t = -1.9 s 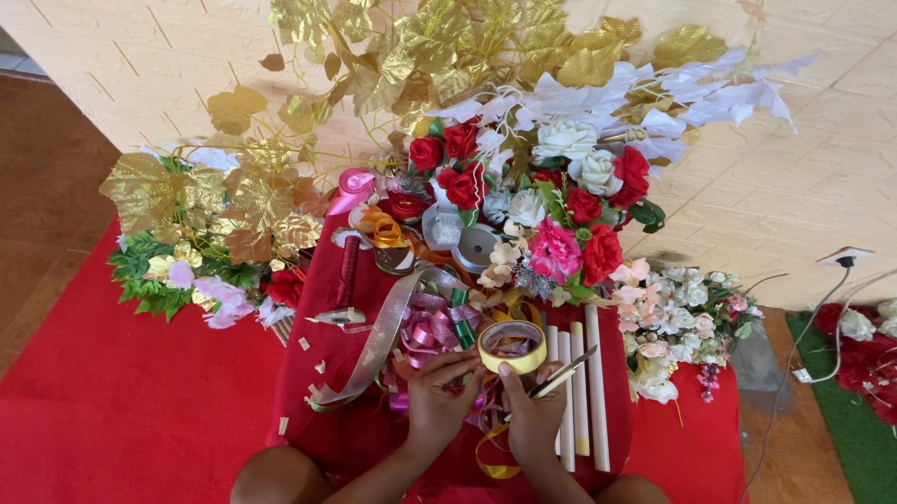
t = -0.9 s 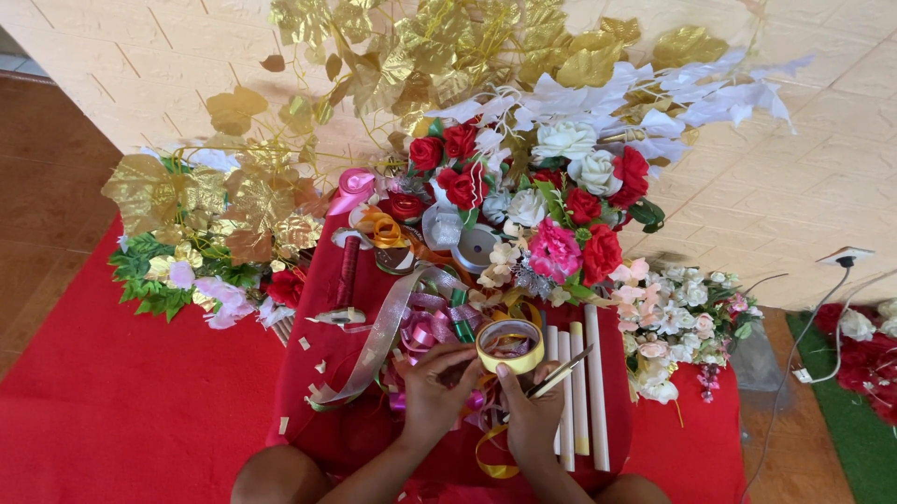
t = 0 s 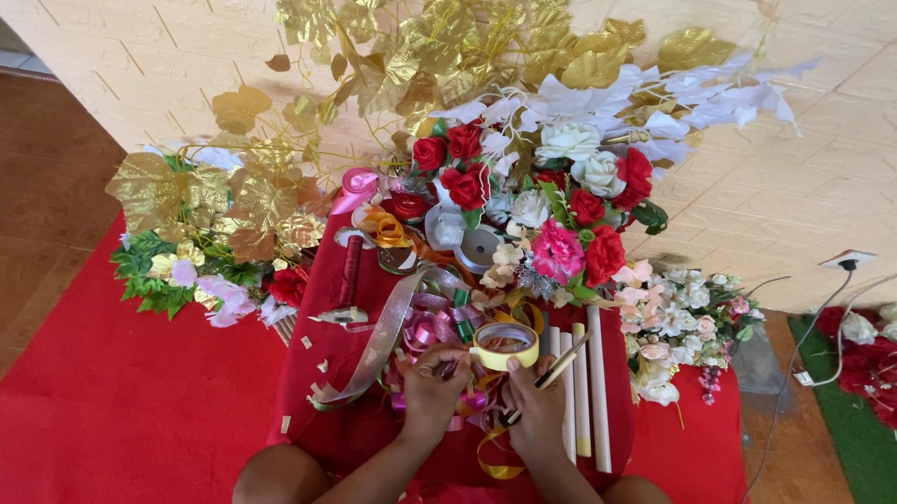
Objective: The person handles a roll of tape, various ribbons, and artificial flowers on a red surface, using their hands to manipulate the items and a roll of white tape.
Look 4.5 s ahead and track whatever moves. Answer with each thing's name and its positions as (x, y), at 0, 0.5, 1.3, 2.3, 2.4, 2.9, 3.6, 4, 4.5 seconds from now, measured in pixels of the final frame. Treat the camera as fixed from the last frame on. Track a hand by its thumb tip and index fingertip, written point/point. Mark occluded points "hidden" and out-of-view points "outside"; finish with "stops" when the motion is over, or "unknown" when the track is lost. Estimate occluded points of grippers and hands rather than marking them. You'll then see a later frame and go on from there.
left hand: (471, 363)/(471, 357) (471, 361)/(471, 349) (473, 372)/(479, 358) (479, 391)/(480, 365) (476, 393)/(481, 364) (481, 370)/(477, 371) stops

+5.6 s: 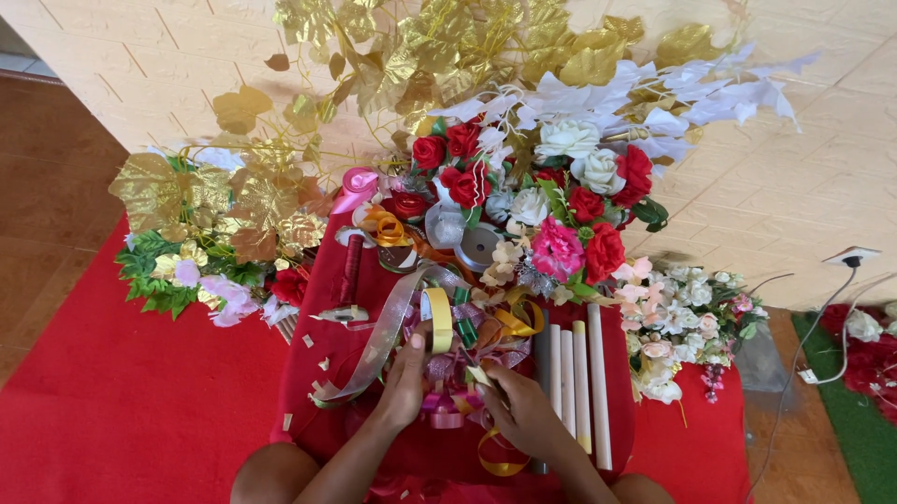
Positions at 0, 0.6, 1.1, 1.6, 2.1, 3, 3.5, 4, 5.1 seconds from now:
yellow tape roll: (436, 321) (450, 329) (451, 331) (453, 331) (455, 332) (467, 345) (505, 349) stops
cream utility knife: (484, 381) (474, 381) (475, 381) (476, 380) (477, 379) (530, 352) (556, 354) stops
left hand: (414, 337)/(445, 317) (443, 355)/(463, 357) (461, 358)/(470, 358) (459, 358)/(471, 351) (459, 359)/(457, 371) (470, 375)/(480, 369) (429, 356)/(433, 326) (345, 303)/(347, 297) (339, 320)/(348, 305)
right hand: (478, 391)/(475, 393) (474, 387)/(463, 370) (473, 386)/(461, 371) (475, 386)/(462, 370) (476, 386)/(467, 368) (513, 361)/(508, 350) (530, 355)/(538, 349) stops

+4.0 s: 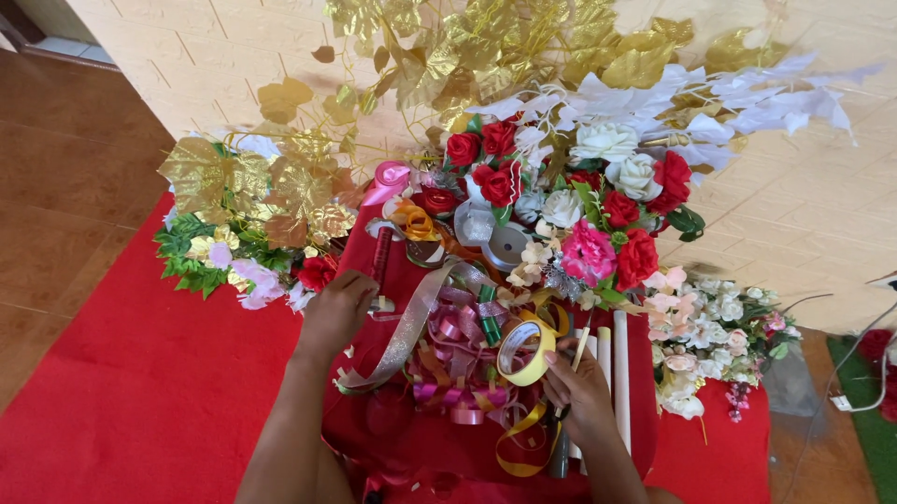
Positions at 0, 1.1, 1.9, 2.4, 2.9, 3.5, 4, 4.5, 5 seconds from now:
cream utility knife: (577, 358) (579, 357) (556, 363) (555, 361) (573, 371) (571, 380) stops
left hand: (372, 294)/(374, 288) (365, 310)/(375, 295) (514, 384)/(512, 375) (503, 390)/(512, 370) (497, 368)/(496, 355) stops
right hand: (548, 357)/(557, 354) (550, 355)/(559, 354) (525, 361)/(538, 368) (525, 363)/(536, 363) (528, 365)/(547, 377) (520, 374)/(540, 391) (525, 371)/(545, 388) (520, 374)/(540, 390) (527, 370)/(544, 385)

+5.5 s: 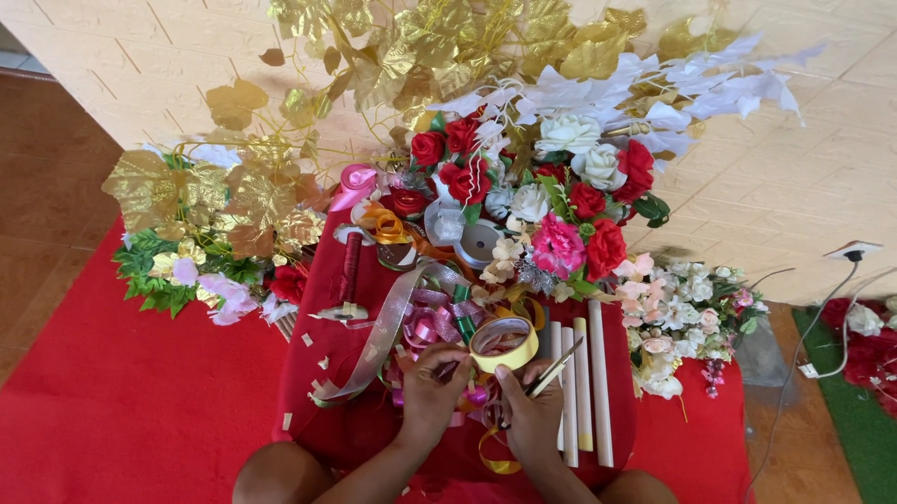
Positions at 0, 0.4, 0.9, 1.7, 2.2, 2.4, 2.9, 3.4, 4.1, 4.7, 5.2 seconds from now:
yellow tape roll: (503, 344) (503, 344) (501, 345) (517, 343) (496, 366) (491, 362) (439, 326) (450, 334) stops
cream utility knife: (548, 375) (552, 368) (555, 366) (575, 356) (547, 355) (547, 351) (469, 386) (475, 382) (481, 376) stops
left hand: (469, 364)/(470, 359) (470, 363)/(469, 357) (466, 363)/(470, 358) (476, 373)/(475, 351) (487, 390)/(504, 390) (462, 374)/(480, 407) (422, 336)/(464, 335) (457, 353)/(472, 364) (460, 353)/(470, 359) (457, 352)/(472, 356) (457, 354)/(447, 377)
right hand: (502, 371)/(519, 383) (511, 365)/(530, 376) (510, 365)/(529, 375) (538, 352)/(556, 363) (511, 357)/(532, 365) (519, 353)/(526, 360) (470, 395)/(471, 389) (473, 388)/(471, 378) (480, 382)/(479, 371) stops

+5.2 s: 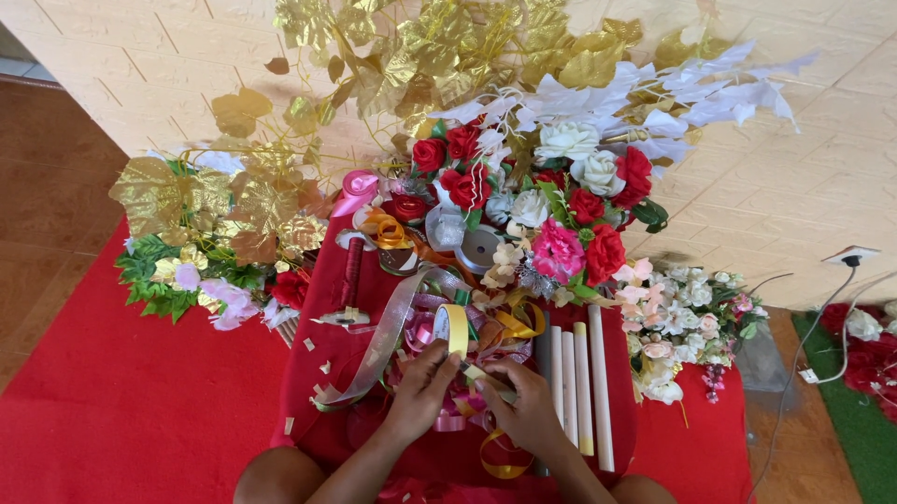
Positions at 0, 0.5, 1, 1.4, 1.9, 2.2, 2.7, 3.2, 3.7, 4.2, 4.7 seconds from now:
yellow tape roll: (451, 335) (442, 328) (482, 366) (507, 341) (502, 346) (502, 346) (504, 344) (493, 357) (484, 363) (481, 379) (481, 363)
cream utility knife: (481, 377) (487, 374) (529, 357) (557, 356) (553, 352) (552, 352) (554, 352) (540, 354) (551, 355) (541, 380) (520, 384)
left hand: (457, 355)/(447, 379) (448, 349)/(465, 332) (489, 393)/(500, 384) (403, 341)/(403, 327) (337, 305)/(338, 302) (337, 312)/(339, 311) (336, 326)/(341, 310) (476, 407)/(481, 366) (462, 390)/(474, 351) (455, 395)/(472, 369) (468, 380)/(471, 360)
right hand: (478, 383)/(479, 372) (484, 379)/(484, 366) (500, 364)/(499, 352) (527, 355)/(535, 347) (522, 353)/(530, 349) (521, 353)/(529, 349) (523, 352)/(531, 348) (524, 355)/(523, 354) (523, 358)/(522, 340) (507, 396)/(504, 374) (482, 396)/(483, 377)

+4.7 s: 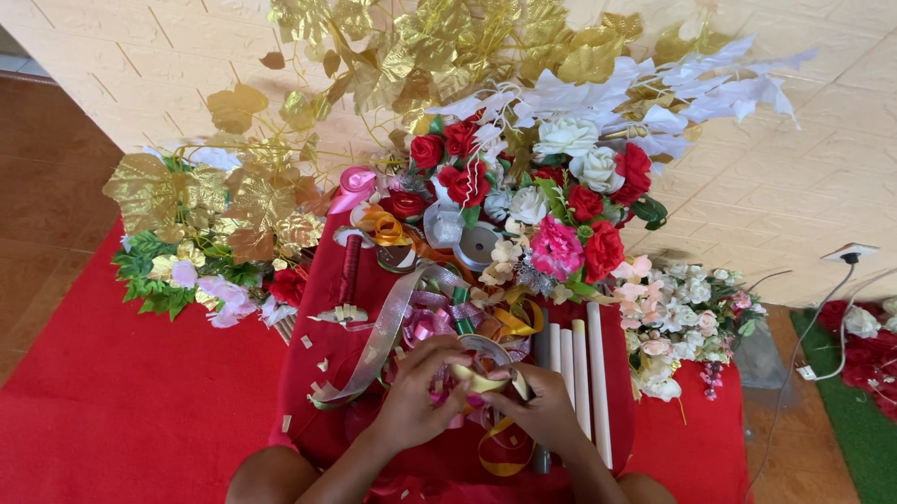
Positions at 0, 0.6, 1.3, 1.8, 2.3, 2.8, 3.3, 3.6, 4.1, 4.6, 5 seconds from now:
yellow tape roll: (481, 364) (483, 359) (483, 360) (484, 359) (485, 358) (485, 358) (491, 350) stops
cream utility knife: (520, 385) (518, 389) (517, 389) (517, 388) (519, 387) (518, 388) (517, 389) (508, 396) (494, 411) (501, 401) (496, 407)

